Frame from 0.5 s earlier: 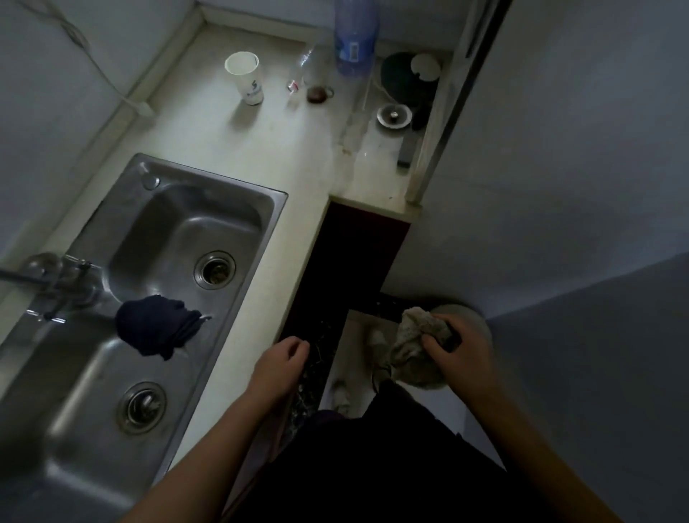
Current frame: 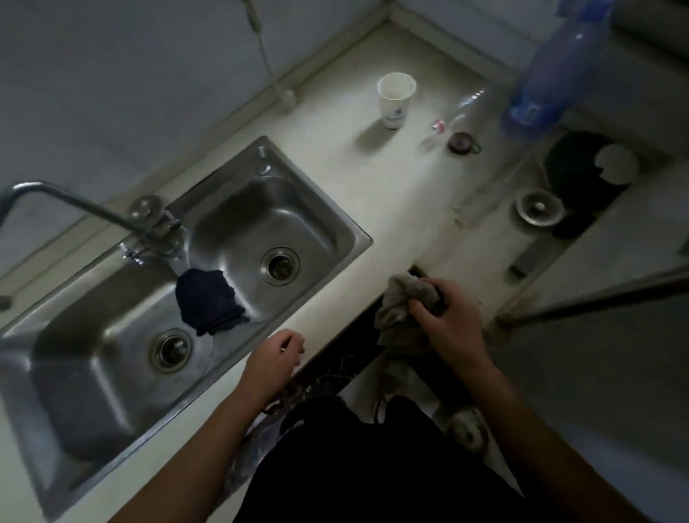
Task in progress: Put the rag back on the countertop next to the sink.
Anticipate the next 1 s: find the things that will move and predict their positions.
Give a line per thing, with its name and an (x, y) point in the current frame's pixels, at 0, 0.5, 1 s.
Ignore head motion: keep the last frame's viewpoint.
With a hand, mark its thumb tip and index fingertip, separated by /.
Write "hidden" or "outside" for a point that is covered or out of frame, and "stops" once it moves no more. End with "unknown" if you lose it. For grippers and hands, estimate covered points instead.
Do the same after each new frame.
crumpled grey rag: (405, 313) (379, 209) (380, 221)
left hand: (301, 335)/(306, 351) (286, 312)/(297, 319) (281, 327)/(292, 333)
right hand: (411, 305)/(414, 286) (383, 198)/(386, 186) (387, 240)/(394, 214)

